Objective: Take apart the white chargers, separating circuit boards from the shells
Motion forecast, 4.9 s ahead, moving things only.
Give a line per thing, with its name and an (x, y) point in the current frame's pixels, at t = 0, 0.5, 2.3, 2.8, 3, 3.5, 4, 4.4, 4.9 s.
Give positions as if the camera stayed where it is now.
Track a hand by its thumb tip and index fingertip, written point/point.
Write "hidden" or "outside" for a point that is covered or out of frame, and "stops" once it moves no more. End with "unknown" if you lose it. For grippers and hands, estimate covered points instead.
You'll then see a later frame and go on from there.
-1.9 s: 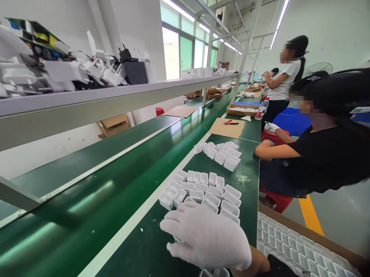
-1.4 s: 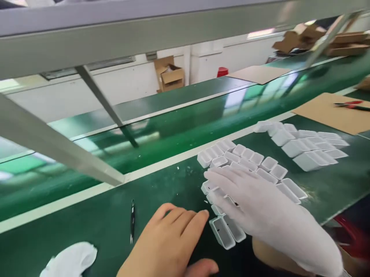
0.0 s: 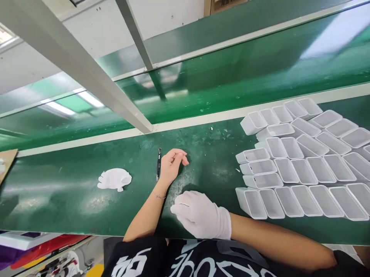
left hand: (185, 152)/(186, 158) (191, 155)/(182, 163) (205, 163)/(200, 174) (200, 160)/(197, 168) (197, 158)/(195, 146) (207, 174)/(205, 151) (210, 181)/(206, 152) (211, 180)/(208, 154) (207, 177)/(210, 155)

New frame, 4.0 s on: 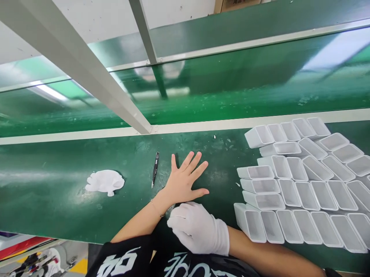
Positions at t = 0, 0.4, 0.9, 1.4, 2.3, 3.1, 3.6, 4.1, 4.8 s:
left hand: (208, 193)/(208, 162) (210, 193)/(209, 164) (206, 188)/(210, 165) (205, 187)/(210, 165) (200, 179)/(206, 161) (197, 176)/(204, 158) (202, 179)/(203, 157) stops
right hand: (174, 231)/(171, 228) (173, 230)/(172, 229) (173, 230)/(171, 228) (172, 229)/(171, 227) (173, 228)/(175, 229) (172, 229)/(174, 231) (185, 217)/(174, 225) (183, 218)/(173, 225) (172, 229)/(173, 232)

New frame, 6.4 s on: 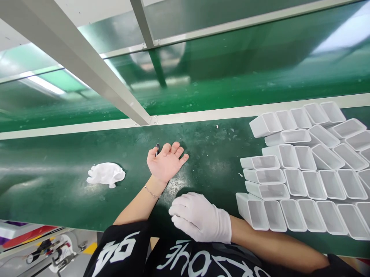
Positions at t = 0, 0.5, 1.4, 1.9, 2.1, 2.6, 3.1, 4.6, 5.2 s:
left hand: (158, 144)/(164, 159) (165, 151)/(182, 152) (169, 157)/(186, 142) (176, 173)/(185, 149) (175, 172)/(184, 148) (167, 157)/(185, 143) (171, 164)/(185, 145) (173, 158)/(190, 148) (175, 161)/(194, 152)
right hand: (170, 223)/(174, 223) (187, 177)/(189, 197) (199, 172)/(199, 187) (195, 173)/(200, 188) (197, 173)/(203, 188) (208, 175)/(211, 194) (195, 180)/(207, 197) (196, 192)/(210, 213) (194, 191)/(207, 212)

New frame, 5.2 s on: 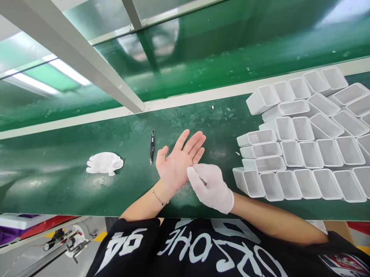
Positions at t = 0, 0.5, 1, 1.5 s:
left hand: (169, 143)/(188, 132) (167, 140)/(187, 129) (162, 138)/(186, 128) (159, 137)/(183, 128)
right hand: (189, 170)/(203, 188) (190, 173)/(203, 191) (184, 175)/(201, 192) (191, 163)/(206, 181)

